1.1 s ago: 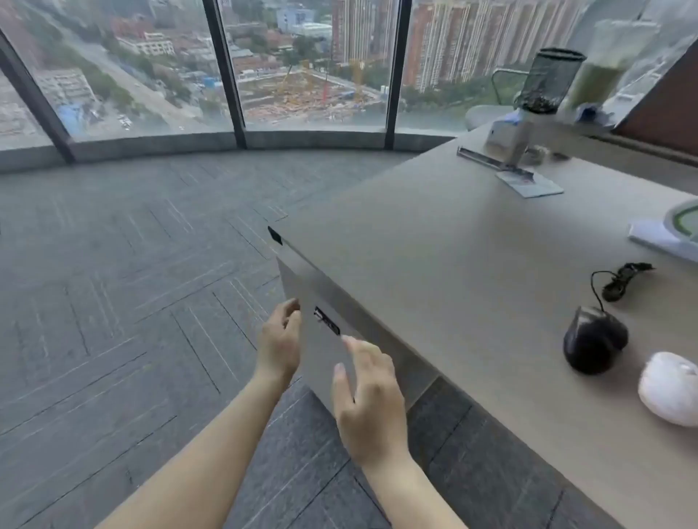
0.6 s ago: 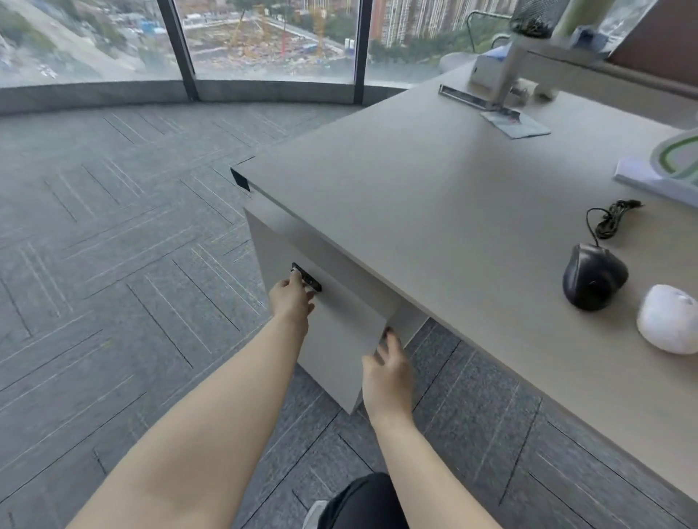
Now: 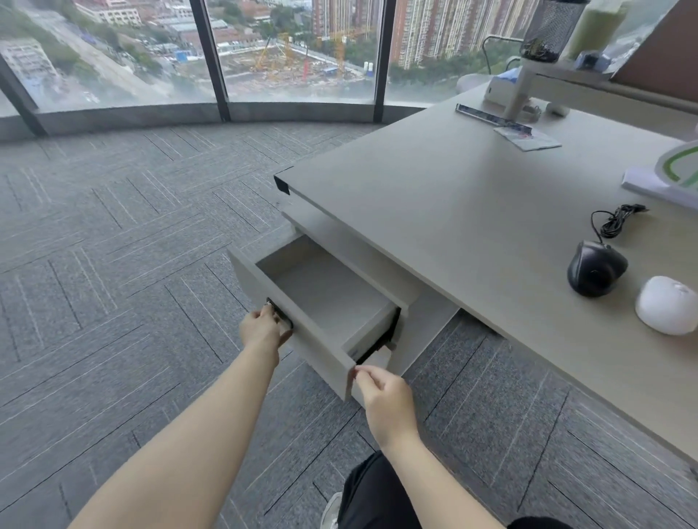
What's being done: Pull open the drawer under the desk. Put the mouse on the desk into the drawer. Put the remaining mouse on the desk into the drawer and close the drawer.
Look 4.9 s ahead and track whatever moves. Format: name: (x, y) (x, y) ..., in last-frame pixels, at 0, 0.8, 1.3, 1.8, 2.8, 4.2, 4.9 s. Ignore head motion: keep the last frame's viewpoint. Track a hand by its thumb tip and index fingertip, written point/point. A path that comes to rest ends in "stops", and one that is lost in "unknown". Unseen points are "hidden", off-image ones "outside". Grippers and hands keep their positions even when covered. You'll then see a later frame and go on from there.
light wooden desk drawer: (316, 305) (272, 343) (296, 328) stops
small black wired mouse: (597, 268) (597, 268) (597, 268) (604, 258) (287, 287) hidden (275, 321)
rounded white wireless mouse: (667, 305) (667, 305) (667, 305) (691, 307) (328, 288) (333, 330) (333, 330)
left hand: (270, 308)/(275, 312) (124, 387)/(132, 381) (578, 272)/(570, 244) (607, 272)/(603, 244) (296, 297)/(284, 274) outside outside
right hand: (360, 373)/(343, 382) (258, 472)/(255, 480) (651, 305)/(660, 269) (677, 318)/(665, 294) (322, 294)/(326, 273) outside outside

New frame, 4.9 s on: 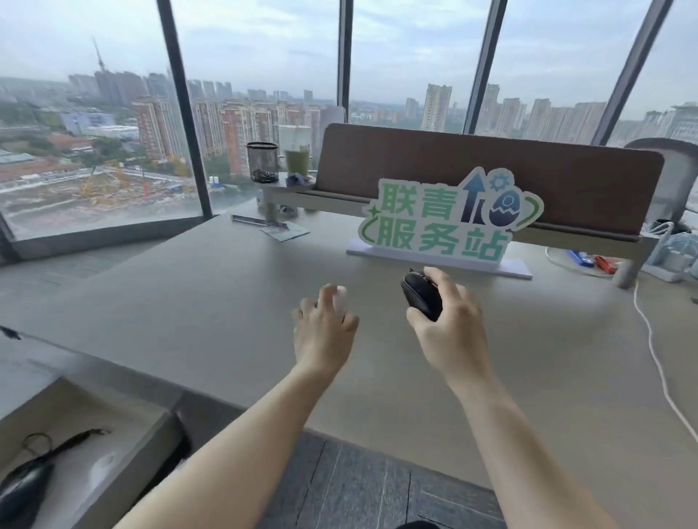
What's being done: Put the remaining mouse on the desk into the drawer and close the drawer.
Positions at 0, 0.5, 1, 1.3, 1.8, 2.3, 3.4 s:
light wooden desk drawer: (76, 458) (76, 458) (76, 458) (76, 458) (76, 458) (24, 524) (139, 415)
slim white wireless mouse: (337, 299) outside outside outside outside outside hidden
large black wired mouse: (422, 296) (26, 342) outside outside outside outside hidden
left hand: (345, 315)/(335, 292) outside outside outside outside outside (98, 435)/(100, 409)
right hand: (414, 309)/(424, 268) (5, 368)/(8, 311) outside/(5, 483) outside/(24, 491) outside outside (152, 432)/(191, 412)

